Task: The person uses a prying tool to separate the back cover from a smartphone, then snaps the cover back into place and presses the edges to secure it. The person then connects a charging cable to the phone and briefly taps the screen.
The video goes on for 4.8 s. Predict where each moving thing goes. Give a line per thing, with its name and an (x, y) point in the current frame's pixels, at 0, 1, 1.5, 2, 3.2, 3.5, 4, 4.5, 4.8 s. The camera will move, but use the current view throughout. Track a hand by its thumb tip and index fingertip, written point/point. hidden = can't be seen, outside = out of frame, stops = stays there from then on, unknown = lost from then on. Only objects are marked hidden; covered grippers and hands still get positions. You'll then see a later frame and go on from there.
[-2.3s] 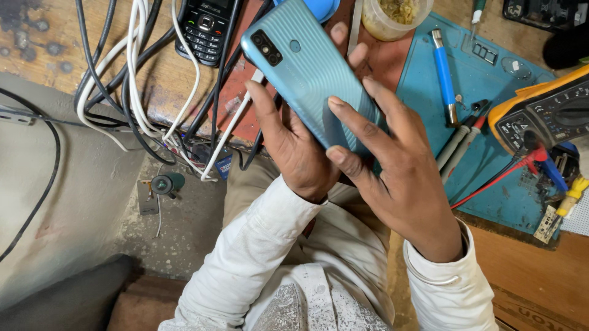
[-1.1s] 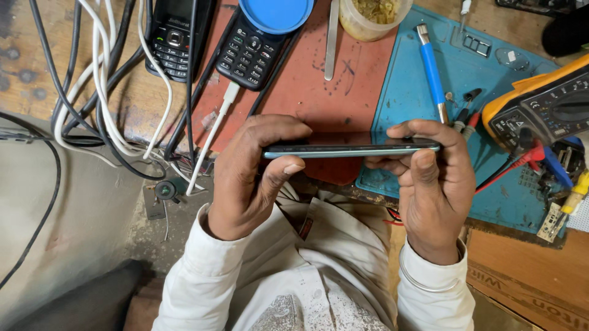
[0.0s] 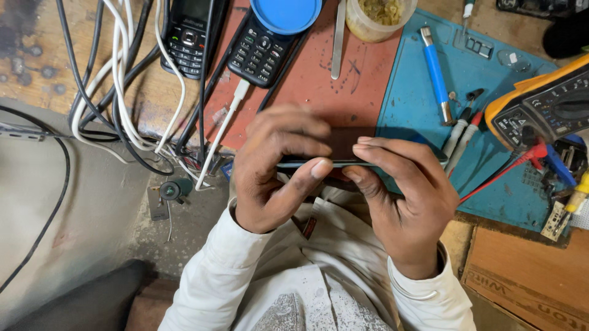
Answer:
teal smartphone: (348, 158) (360, 115) (360, 127) (206, 88) (267, 186) (268, 188) (266, 192) (266, 204) (335, 119)
left hand: (334, 157)/(314, 131) (320, 139)/(320, 116) (298, 143)/(303, 115) (227, 102)/(250, 79) (121, 100)/(208, 144) (123, 111)/(211, 151) (116, 143)/(211, 141) (151, 198)/(213, 152) (355, 169)/(375, 147)
right hand: (349, 169)/(367, 149) (363, 116)/(362, 94) (389, 132)/(401, 110) (354, 193)/(375, 128) (325, 236)/(343, 218) (324, 239)/(344, 220) (304, 239)/(322, 206) (313, 234)/(319, 203) (387, 205)/(376, 178)

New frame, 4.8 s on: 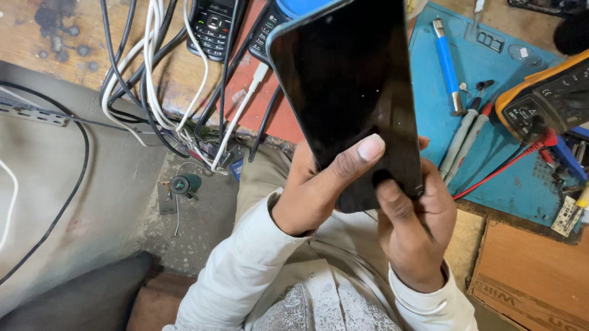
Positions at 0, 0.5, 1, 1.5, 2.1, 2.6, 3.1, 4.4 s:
teal smartphone: (350, 101) (381, 129) (418, 73) (402, 82) (414, 73) (430, 84) (329, 147) (226, 126)
white charging cable: hidden hidden hidden hidden (203, 173) (215, 187) (250, 189) (311, 210)
left hand: (369, 144)/(388, 127) (378, 173)/(387, 169) (237, 191)/(237, 189) (226, 192)/(232, 194) (192, 165)/(195, 161) (232, 202)/(228, 178) (330, 217)/(354, 218) (177, 133)/(228, 81)
right hand: (397, 188)/(387, 164) (400, 186)/(393, 161) (420, 121)/(420, 88) (403, 123)/(404, 98) (414, 122)/(412, 98) (432, 145)/(410, 114) (368, 190)/(342, 153) (317, 222)/(326, 198)

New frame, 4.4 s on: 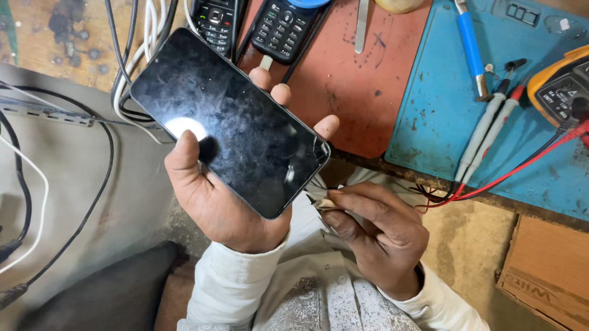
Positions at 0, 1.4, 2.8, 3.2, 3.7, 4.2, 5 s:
teal smartphone: (230, 122) (209, 135) (215, 117) (293, 110) (302, 120) (267, 121) (287, 128)
white charging cable: (322, 205) (308, 223) (319, 207) (229, 178) (229, 178) (291, 211) (209, 167)
left hand: (182, 131)/(230, 75) (170, 161)/(219, 97) (199, 170)/(263, 99) (245, 119)/(304, 82) (262, 119)/(321, 98) (223, 126)/(284, 97) (234, 128)/(311, 102)
right hand: (329, 217)/(338, 193) (332, 214)/(328, 205) (331, 209)/(323, 206) (384, 170)/(395, 162) (404, 151)/(412, 147) (411, 142)/(418, 141) (408, 140)/(414, 138)

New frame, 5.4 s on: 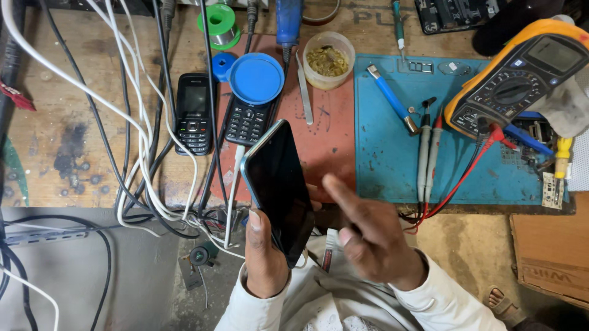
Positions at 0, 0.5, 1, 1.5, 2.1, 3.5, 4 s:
teal smartphone: (279, 191) (277, 192) (283, 196) (288, 204) (286, 216) (284, 213) (295, 202)
white charging cable: (302, 263) (268, 253) (232, 242) (232, 248) (228, 255) (223, 253) (234, 253)
left hand: (249, 216)/(295, 177) (260, 231)/(280, 179) (276, 252)/(279, 189) (299, 264)/(281, 200) (299, 273)/(284, 201) (283, 263)/(287, 198) (286, 246)/(298, 203)
right hand: (347, 218)/(340, 170) (310, 251)/(286, 176) (288, 275)/(297, 188) (291, 286)/(303, 202) (287, 295)/(290, 214) (273, 287)/(280, 198) (276, 284)/(273, 211)

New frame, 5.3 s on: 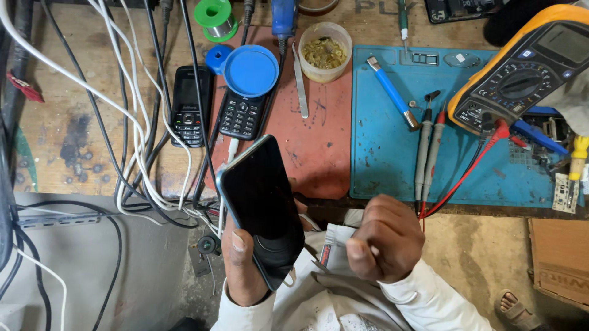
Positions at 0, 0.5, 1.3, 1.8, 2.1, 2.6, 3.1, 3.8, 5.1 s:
teal smartphone: (261, 210) (233, 188) (225, 173) (239, 179) (258, 185) (263, 189) (268, 190) (275, 194) (289, 194)
white charging cable: (292, 279) (294, 265) (305, 254) (307, 261) (315, 270) (314, 273) (317, 274) (322, 275) (328, 273)
left hand: (234, 238)/(271, 181) (198, 216)/(252, 157) (186, 209)/(232, 137) (202, 216)/(256, 147) (227, 221)/(257, 150) (242, 222)/(258, 151) (247, 223)/(262, 153) (252, 230)/(282, 164) (266, 226)/(296, 163)
right hand: (344, 233)/(361, 240) (327, 231)/(348, 210) outside/(339, 249) (323, 312)/(287, 203) (300, 257)/(273, 145) (296, 255)/(273, 143) (299, 257)/(282, 146) (351, 207)/(342, 154) (505, 90)/(528, 90)

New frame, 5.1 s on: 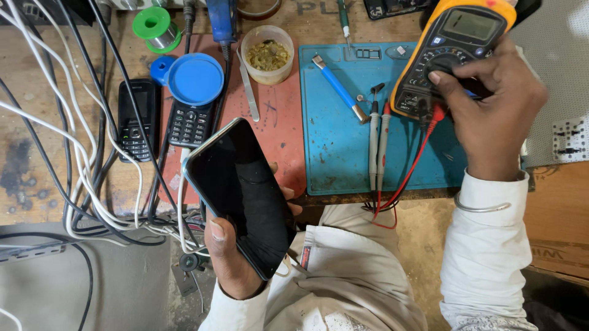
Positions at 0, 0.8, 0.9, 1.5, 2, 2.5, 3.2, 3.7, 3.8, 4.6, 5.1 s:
teal smartphone: (241, 197) (223, 193) (208, 187) (224, 157) (226, 157) (227, 156) (226, 158) (226, 158) (226, 158) (224, 158) (228, 165)
white charging cable: (286, 271) (280, 268) (278, 265) (285, 243) (286, 244) (289, 242) stops
yellow and black multimeter: (451, 57) (452, 59) (441, 61) (436, 65) (441, 63) (438, 62) (438, 63) (438, 62) (437, 62) (419, 77) (419, 77)
left hand: (213, 230)/(251, 165) (188, 225)/(245, 163) (170, 218)/(225, 159) (179, 172)/(231, 134) (184, 170)/(235, 133) (185, 170)/(235, 132) (184, 172)/(236, 136) (185, 172)/(235, 137) (185, 172)/(237, 137) (184, 177)/(232, 138) (185, 179)/(229, 140)
right hand: (438, 77)/(458, 74) (409, 84)/(460, 66) (414, 89)/(457, 71) (440, 85)/(453, 75) (447, 76)/(455, 74) (447, 72)/(457, 76) (438, 78)/(455, 75) (440, 84)/(452, 72) (440, 84)/(452, 72) (485, 149)/(458, 116) (410, 69)/outside

